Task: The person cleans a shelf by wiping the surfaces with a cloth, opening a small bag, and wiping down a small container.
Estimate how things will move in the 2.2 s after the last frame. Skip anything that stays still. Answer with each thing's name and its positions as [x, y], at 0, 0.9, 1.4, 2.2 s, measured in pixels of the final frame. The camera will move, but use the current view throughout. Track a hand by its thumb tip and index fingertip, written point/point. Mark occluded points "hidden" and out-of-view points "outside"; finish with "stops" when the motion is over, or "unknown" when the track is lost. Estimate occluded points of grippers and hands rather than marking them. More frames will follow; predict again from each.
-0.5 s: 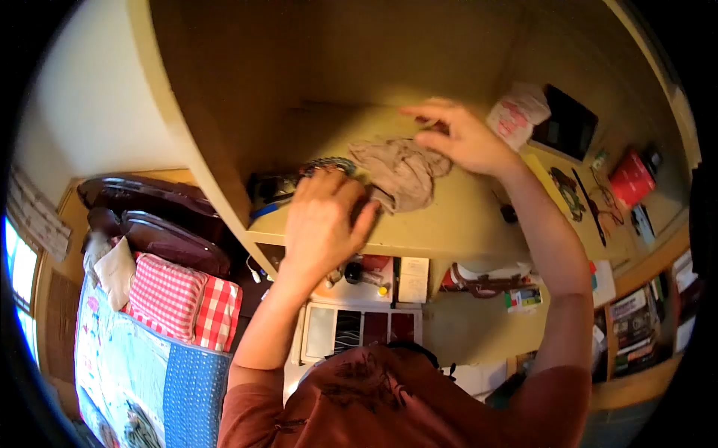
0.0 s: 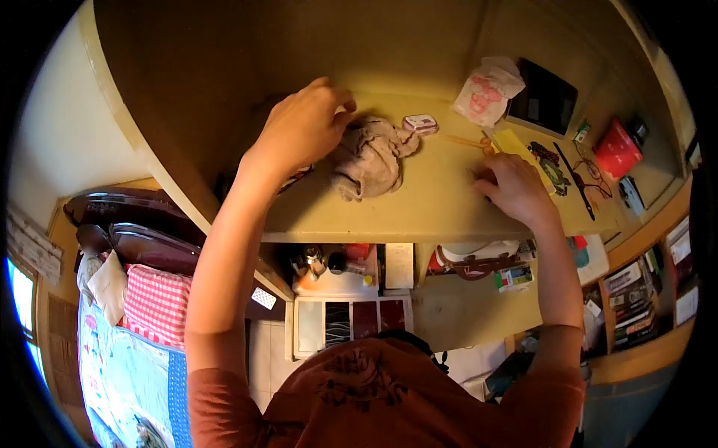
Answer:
beige cloth: [371, 157] [356, 131] [355, 134] [351, 121]
small black-handled metal tool: [452, 150] [390, 82] [414, 73] hidden
left hand: [348, 113]/[344, 104] [337, 72]/[336, 76] [331, 72]/[330, 75] [324, 62]/[330, 64]
right hand: [478, 186]/[489, 175] [389, 89]/[381, 87] [410, 91]/[412, 77] [362, 58]/[358, 59]

